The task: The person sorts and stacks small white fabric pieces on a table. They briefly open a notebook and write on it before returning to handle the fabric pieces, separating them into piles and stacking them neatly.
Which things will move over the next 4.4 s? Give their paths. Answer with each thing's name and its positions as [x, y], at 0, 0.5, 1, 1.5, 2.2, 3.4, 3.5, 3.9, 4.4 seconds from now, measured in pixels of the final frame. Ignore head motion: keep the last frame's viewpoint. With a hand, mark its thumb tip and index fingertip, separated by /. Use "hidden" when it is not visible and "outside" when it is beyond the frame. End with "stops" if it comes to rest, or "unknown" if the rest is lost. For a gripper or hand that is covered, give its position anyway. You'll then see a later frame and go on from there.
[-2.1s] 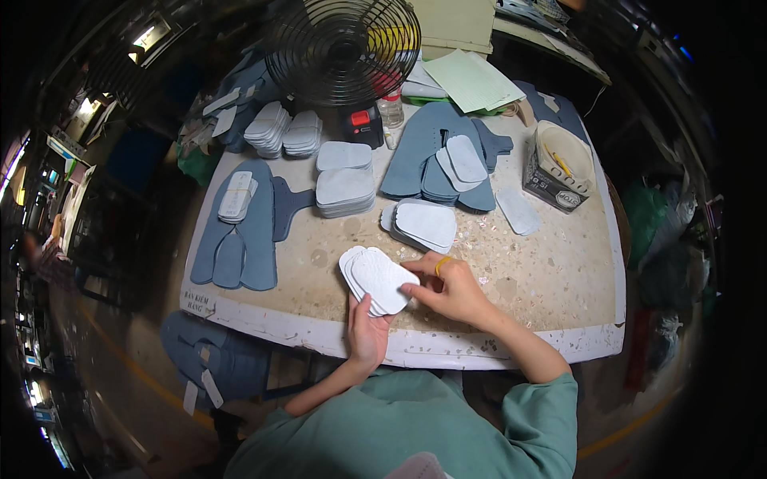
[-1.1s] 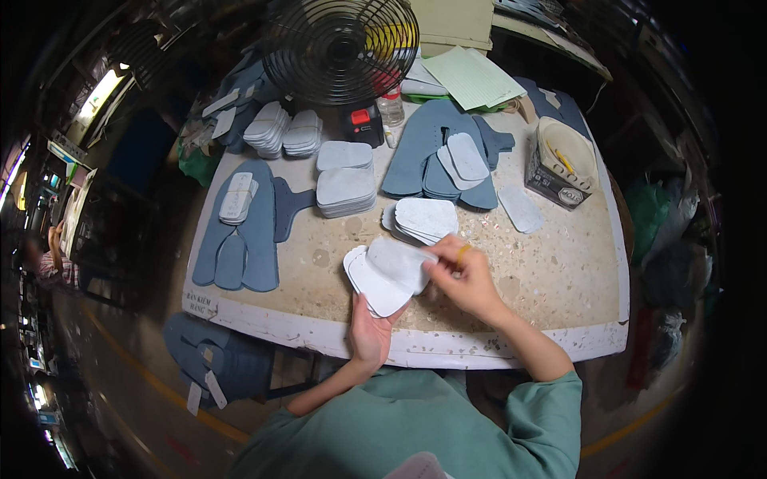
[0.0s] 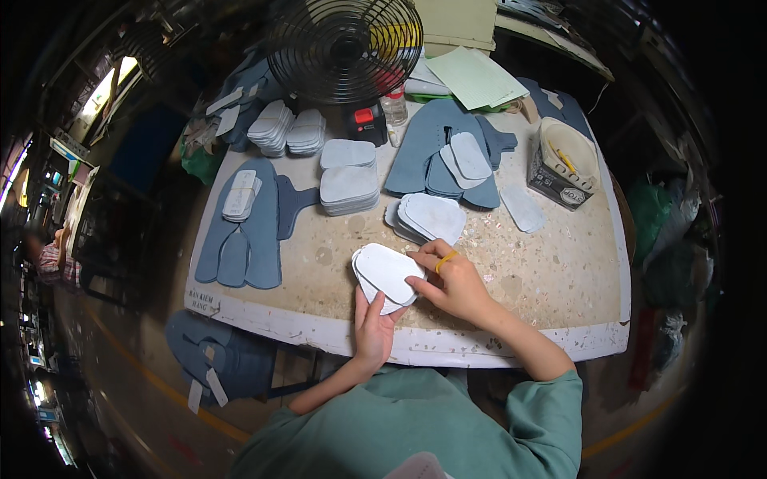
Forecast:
handful of white fabric pieces: [383, 279] [384, 278] [387, 279] [384, 282] [372, 277] [386, 279] [377, 290] [382, 304] [399, 285]
white fabric piece: [391, 272] [392, 272] [437, 207] [433, 213] hidden hidden hidden hidden hidden
white fabric piece: hidden hidden [395, 274] [403, 254] [433, 214] hidden hidden hidden hidden
pair of white fabric pieces: hidden hidden hidden hidden [411, 268] [443, 217] [434, 213] stops
white fabric piece: hidden hidden hidden hidden hidden hidden hidden [402, 288] [442, 242]
left hand: [378, 292]/[371, 267] [385, 293]/[376, 268] [387, 295]/[375, 269] [372, 290]/[374, 266] [381, 294]/[365, 266] [369, 291]/[368, 267] [370, 294]/[382, 268] [384, 286]/[423, 279] [384, 290]/[406, 272]
right hand: [415, 277]/[415, 255] [410, 280]/[410, 253] [462, 236]/[456, 220] [435, 255]/[429, 242] [420, 277]/[427, 247] [460, 225]/[461, 203] [453, 234]/[453, 213] [401, 292]/[398, 290] [450, 241]/[449, 244]

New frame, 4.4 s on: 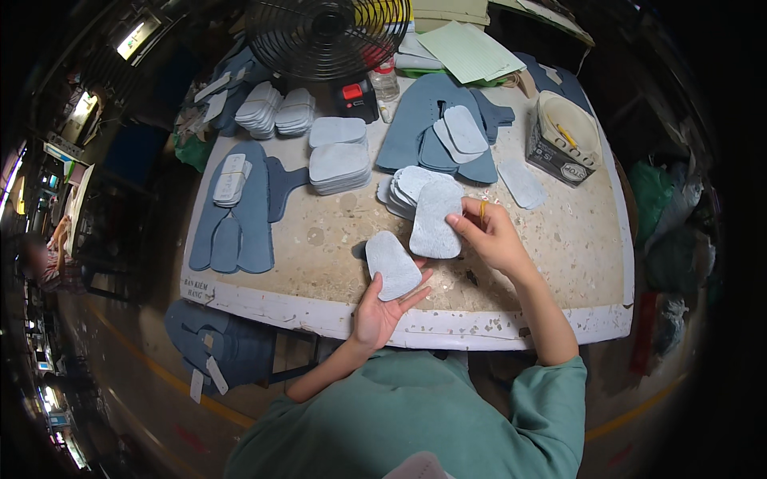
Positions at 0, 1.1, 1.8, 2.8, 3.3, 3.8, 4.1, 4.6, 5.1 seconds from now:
handful of white fabric pieces: [393, 265] [517, 175] [477, 151] [477, 151] [477, 151] [477, 151] hidden hidden hidden
loose stack of white fabric pieces: [411, 192] [411, 192] [411, 192] [411, 192] [411, 192] [411, 192] [419, 197] [413, 232] [416, 212]
single pale fabric piece: [521, 184] [521, 184] [517, 178] [518, 159] [508, 166] [451, 116] [451, 139] stops
white fabric piece: [437, 219] [429, 189] [429, 189] [429, 189] [429, 189] [429, 189] hidden hidden hidden
left hand: [378, 270]/[401, 251] [409, 291]/[414, 273] unknown
right hand: [446, 218]/[445, 221] [522, 164]/[516, 162] [521, 191]/[525, 186] [532, 174]/[529, 155] [523, 189]/[526, 173] [482, 145]/[478, 122] [444, 180]/[457, 171] [429, 240]/[427, 203] [433, 239]/[437, 179]

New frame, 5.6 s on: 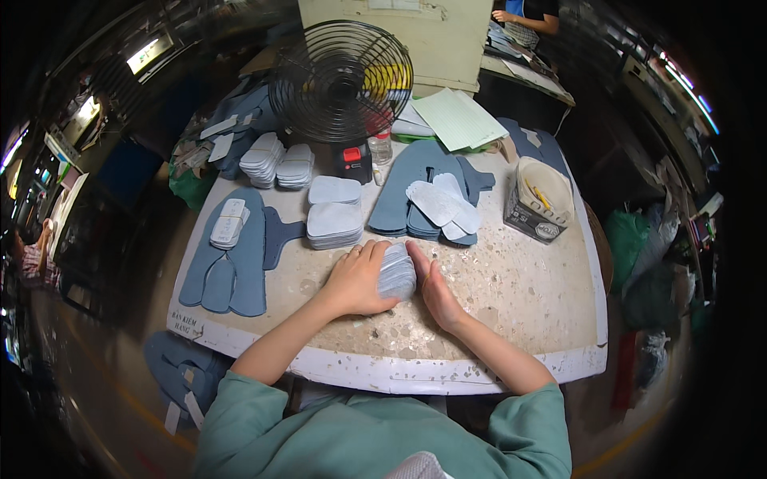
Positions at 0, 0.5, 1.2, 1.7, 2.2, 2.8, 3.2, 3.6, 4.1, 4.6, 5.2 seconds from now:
loose stack of white fabric pieces: [394, 271] [397, 271] [386, 281] [400, 268] [403, 271] [403, 270] [403, 263] [405, 270] [406, 268] [380, 236] [324, 194]
left hand: [394, 297]/[387, 246] [395, 302]/[395, 247] [383, 307]/[387, 247] [400, 292]/[397, 241] [404, 300]/[401, 243] [404, 296]/[400, 243] [413, 292]/[397, 237] [405, 296]/[399, 249] [409, 294]/[406, 244] [376, 235]/[360, 210] [323, 186]/[309, 197]
right hand: [434, 262]/[412, 242] [414, 283]/[414, 267] [394, 272]/[394, 266] [430, 255]/[420, 233] [420, 266]/[420, 248] [424, 256]/[421, 250] [417, 265]/[419, 231] [428, 267]/[430, 264] [425, 258]/[421, 232] [436, 247]/[430, 235] [423, 259]/[419, 242]

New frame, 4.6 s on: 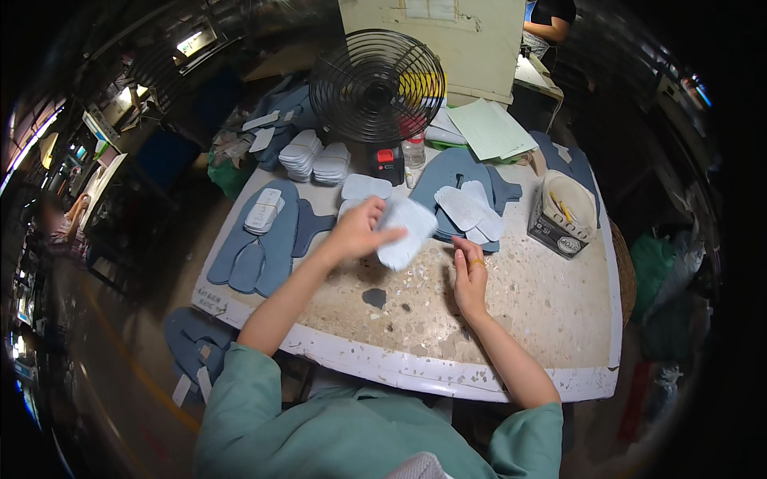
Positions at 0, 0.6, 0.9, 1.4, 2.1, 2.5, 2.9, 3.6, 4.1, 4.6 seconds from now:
loose stack of white fabric pieces: [404, 232] [356, 190] stops
banded bundle of white fabric pieces: [300, 152] [300, 152] [300, 152] [301, 148] [413, 296] [392, 295] [395, 302] [393, 302] [395, 307] [411, 316]
left hand: [402, 233]/[389, 209] [357, 184]/[343, 193] [335, 163]/[310, 154] [307, 160]/[292, 139] [423, 336]/[382, 284] [380, 308]/[402, 289] [384, 315]/[401, 298] [384, 315]/[401, 299] [390, 320]/[400, 303] [404, 337]/[421, 312]
right hand: [459, 252]/[454, 239] [445, 262]/[443, 245] [447, 263]/[444, 245] [447, 261]/[444, 246] [408, 287]/[409, 272] [423, 283]/[421, 266] [419, 305]/[420, 300] [422, 304]/[425, 298] [419, 308]/[420, 298] [445, 286]/[445, 292]

